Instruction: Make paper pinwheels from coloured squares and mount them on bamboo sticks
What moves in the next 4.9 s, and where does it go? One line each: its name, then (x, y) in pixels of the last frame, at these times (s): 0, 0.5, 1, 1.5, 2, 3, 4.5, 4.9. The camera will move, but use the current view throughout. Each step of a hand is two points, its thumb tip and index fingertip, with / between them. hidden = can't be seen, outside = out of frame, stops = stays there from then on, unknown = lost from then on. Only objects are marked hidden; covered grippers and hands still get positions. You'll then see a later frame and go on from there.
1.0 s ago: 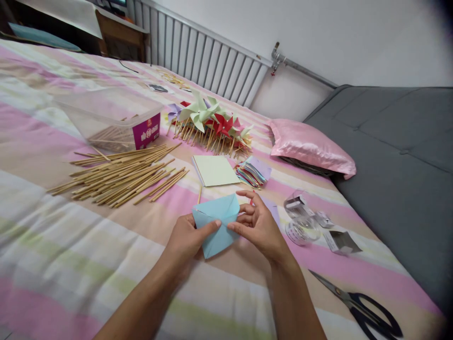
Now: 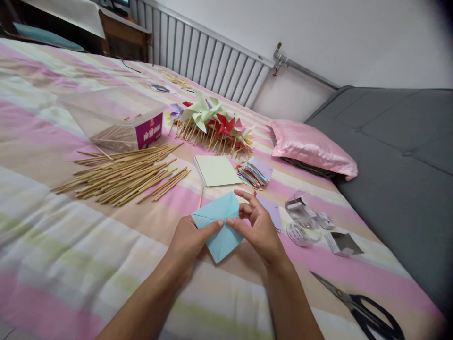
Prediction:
light blue paper pinwheel: (220, 225) (205, 210) (207, 211) (210, 211) (212, 210) (213, 212) (226, 236) (223, 229)
left hand: (227, 219)/(227, 215) (208, 206)/(207, 206) (209, 206)/(208, 207) (215, 210)/(214, 211) (217, 210)/(215, 217) (220, 212)/(219, 214) (236, 236)/(230, 233) (231, 226)/(229, 224)
right hand: (228, 219)/(235, 192) (226, 236)/(217, 224) (222, 232)/(214, 224) (219, 223)/(220, 223) (220, 214)/(224, 221) (220, 216)/(228, 222) (229, 229)/(232, 195) (234, 214)/(239, 193)

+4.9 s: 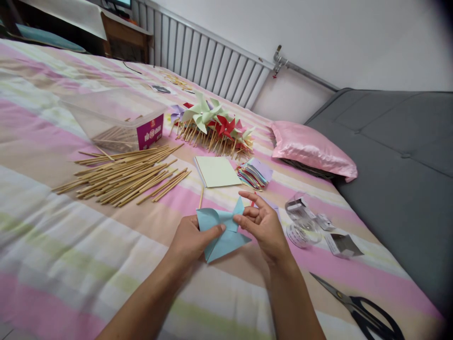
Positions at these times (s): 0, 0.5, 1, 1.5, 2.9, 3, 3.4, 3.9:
light blue paper pinwheel: (224, 230) (211, 215) (210, 213) (211, 210) (217, 214) (216, 213) (217, 212) (228, 217)
left hand: (231, 227)/(229, 224) (216, 210)/(213, 211) (212, 208)/(212, 209) (215, 213)/(213, 213) (224, 215)/(221, 214) (222, 213)/(220, 211) (219, 210)/(220, 209) (228, 218)/(229, 219)
right hand: (235, 215)/(239, 194) (237, 232)/(233, 219) (219, 234)/(214, 229) (213, 222)/(217, 226) (219, 220)/(225, 225) (221, 219)/(231, 218) (222, 214)/(225, 212) (232, 214)/(240, 225)

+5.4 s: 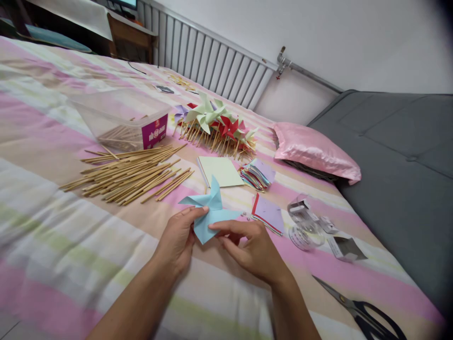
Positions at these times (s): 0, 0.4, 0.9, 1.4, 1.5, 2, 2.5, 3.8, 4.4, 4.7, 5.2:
light blue paper pinwheel: (210, 211) (212, 210) (217, 210) (219, 210) (220, 210) (219, 209) (216, 209) (216, 210) (216, 210) (217, 210) (221, 211)
small metal thumbtack: hidden hidden hidden hidden hidden hidden hidden (239, 223) (243, 217) (229, 223) (224, 218)
left hand: (211, 207)/(206, 213) (213, 209)/(205, 216) (220, 212)/(218, 215) (223, 212)/(221, 216) (224, 213)/(222, 217) (224, 212)/(220, 217) (217, 210)/(215, 217) (218, 211)/(216, 217) (219, 210)/(216, 217) (222, 212)/(218, 220) (229, 214)/(223, 222)
right hand: (225, 241)/(208, 230) (215, 232)/(210, 229) (222, 219)/(222, 224) (224, 215)/(226, 227) (224, 215)/(227, 227) (227, 219)/(230, 222) (256, 229)/(253, 227) (245, 223)/(240, 230) (246, 216)/(243, 217) (233, 221)/(232, 221) (227, 219)/(225, 219)

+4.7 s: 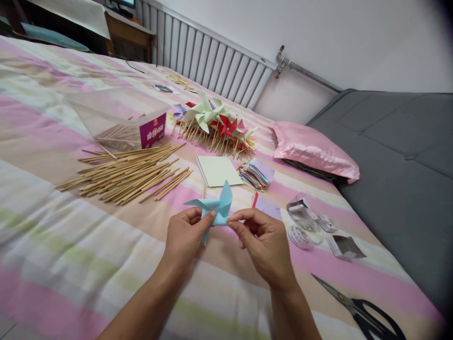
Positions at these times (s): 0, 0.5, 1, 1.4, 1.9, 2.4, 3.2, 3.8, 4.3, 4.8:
light blue paper pinwheel: (216, 210) (219, 210) (220, 210) (221, 210) (223, 210) (225, 213) (225, 215) stops
left hand: (221, 211)/(217, 219) (227, 213)/(222, 221) (227, 214)/(220, 225) (225, 214)/(223, 218) (224, 216)/(223, 215) (225, 216)/(224, 214) (225, 219)/(225, 213) (229, 219)/(224, 215) (230, 219)/(228, 215) (230, 221)/(230, 214)
right hand: (232, 220)/(230, 221) (226, 218)/(223, 218) (226, 216)/(225, 220) (226, 215)/(227, 217) (225, 215)/(228, 204) (225, 216)/(220, 214) (224, 217)/(221, 213) (227, 217)/(222, 212) (226, 217)/(222, 213) (227, 218)/(224, 216)

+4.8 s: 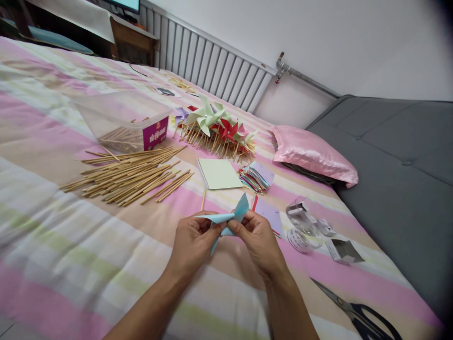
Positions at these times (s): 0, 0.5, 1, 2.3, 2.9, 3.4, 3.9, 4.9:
left hand: (231, 223)/(231, 217) (233, 224)/(231, 218) (231, 221)/(230, 221) (225, 221)/(220, 227) (222, 224)/(219, 227) (225, 220)/(223, 222) (192, 209)/(179, 196) (191, 214)/(177, 204)
right hand: (228, 221)/(225, 218) (230, 221)/(227, 219) (230, 219)/(226, 216) (224, 218)/(220, 218) (221, 225)/(218, 221) (224, 219)/(223, 214) (230, 214)/(229, 209) (227, 215)/(226, 210)

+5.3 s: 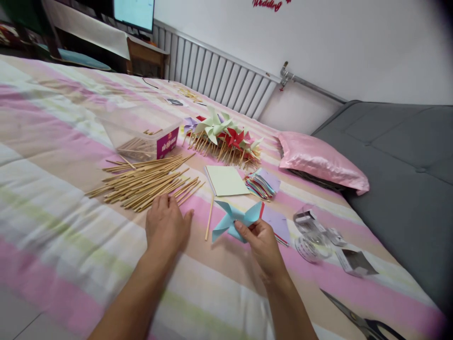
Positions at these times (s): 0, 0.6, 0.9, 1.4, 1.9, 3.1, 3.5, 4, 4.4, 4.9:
light blue paper pinwheel: (235, 220) (236, 220) (236, 220) (248, 214) (253, 214) (253, 222) (256, 229) stops
thin bamboo stick: hidden hidden hidden (199, 192) (208, 222) (226, 204) (240, 216) (247, 214) (252, 221) (251, 221)
left hand: (189, 208)/(174, 197) (189, 210)/(177, 201) (189, 208)/(181, 202) (190, 205)/(185, 208) (202, 220)/(200, 217) (222, 213)/(222, 217) (229, 224)/(227, 231) (228, 222)/(225, 230) (230, 225)/(227, 234) (229, 226)/(223, 235)
right hand: (237, 221)/(235, 217) (236, 221)/(235, 217) (236, 220)/(235, 217) (250, 216)/(247, 211) (256, 215)/(252, 212) (252, 223)/(251, 223) (261, 229)/(262, 228) stops

